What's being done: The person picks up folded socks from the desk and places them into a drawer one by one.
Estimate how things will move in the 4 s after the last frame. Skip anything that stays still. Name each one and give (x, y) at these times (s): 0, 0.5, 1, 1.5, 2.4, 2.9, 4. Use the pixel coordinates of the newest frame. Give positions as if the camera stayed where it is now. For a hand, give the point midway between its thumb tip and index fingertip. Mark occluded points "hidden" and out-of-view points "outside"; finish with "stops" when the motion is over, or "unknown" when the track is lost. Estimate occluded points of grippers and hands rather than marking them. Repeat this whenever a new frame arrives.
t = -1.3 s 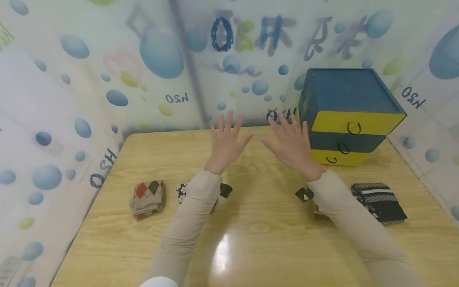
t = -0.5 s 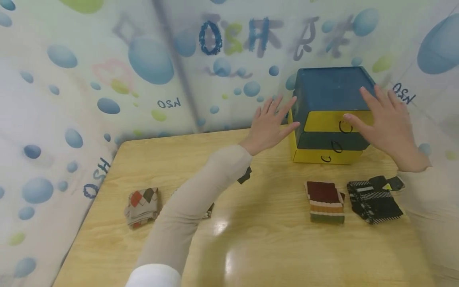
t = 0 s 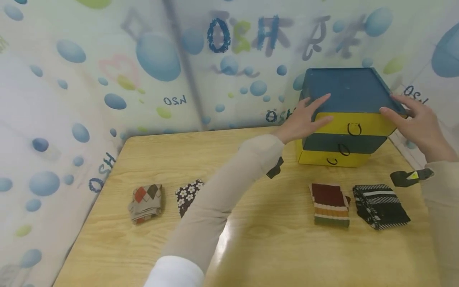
blue and yellow drawer cabinet: (348, 106) (348, 106) (346, 107) (330, 110) (271, 116) (255, 115) (254, 114)
yellow drawer with black loop handle: (354, 124) (354, 124) (351, 124) (335, 129) (273, 134) (258, 133) (255, 133)
left hand: (327, 106) (327, 112) (324, 112) (303, 116) (243, 125) (226, 126) (224, 124)
right hand: (384, 100) (381, 107) (380, 109) (363, 115) (295, 120) (278, 119) (276, 120)

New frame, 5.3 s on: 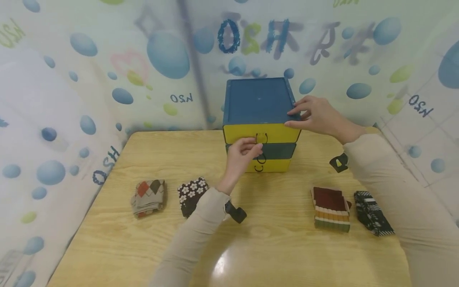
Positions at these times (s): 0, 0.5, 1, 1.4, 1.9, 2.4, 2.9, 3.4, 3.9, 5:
yellow drawer with black loop handle: (262, 133) (262, 134) (263, 144) (266, 153) (268, 162) stops
left hand: (256, 142) (260, 143) (260, 161) (262, 182) (264, 200) (261, 205) (180, 190) (133, 184) (134, 189) (137, 190)

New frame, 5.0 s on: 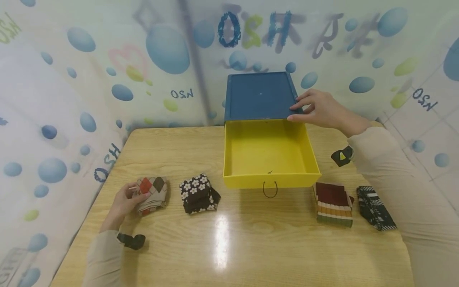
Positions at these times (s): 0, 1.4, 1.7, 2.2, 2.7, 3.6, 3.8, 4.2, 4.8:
folded beige argyle socks: (151, 195) (172, 149) (205, 133) (254, 133) (271, 144) (285, 147) (285, 150) (284, 153) (283, 155)
left hand: (139, 188) (155, 139) (185, 118) (243, 115) (266, 129) (278, 133) (279, 135) (279, 137) (267, 137)

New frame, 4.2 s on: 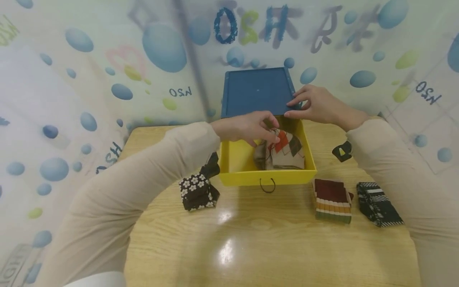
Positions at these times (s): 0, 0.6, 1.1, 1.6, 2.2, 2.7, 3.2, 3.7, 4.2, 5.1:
folded dark floral socks: (198, 193) (198, 193) (198, 193) (198, 193) (198, 192) (199, 193) (198, 193) (196, 192) (190, 185) (169, 145)
left hand: (275, 135) (262, 134) (218, 147) (188, 154) (191, 177) (192, 180) (191, 181) (190, 180) (183, 171) (156, 128)

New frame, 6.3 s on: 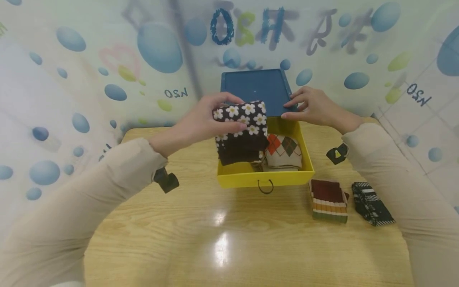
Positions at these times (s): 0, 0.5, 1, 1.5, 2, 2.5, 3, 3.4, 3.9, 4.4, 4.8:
folded dark floral socks: (242, 132) (249, 146) (244, 149) stops
left hand: (241, 115) (249, 130) (244, 135) (247, 133) (251, 121) (240, 111) (240, 178) (256, 197) (262, 191) (263, 190) (260, 180)

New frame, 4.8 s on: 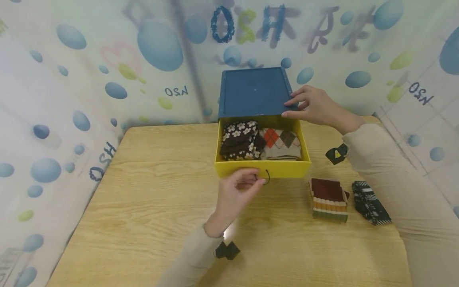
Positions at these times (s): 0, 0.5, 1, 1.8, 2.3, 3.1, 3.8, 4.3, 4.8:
yellow drawer with black loop handle: (263, 163) (263, 144) (260, 129) stops
left hand: (259, 178) (261, 155) (259, 136) (255, 132) (235, 114) (228, 116) stops

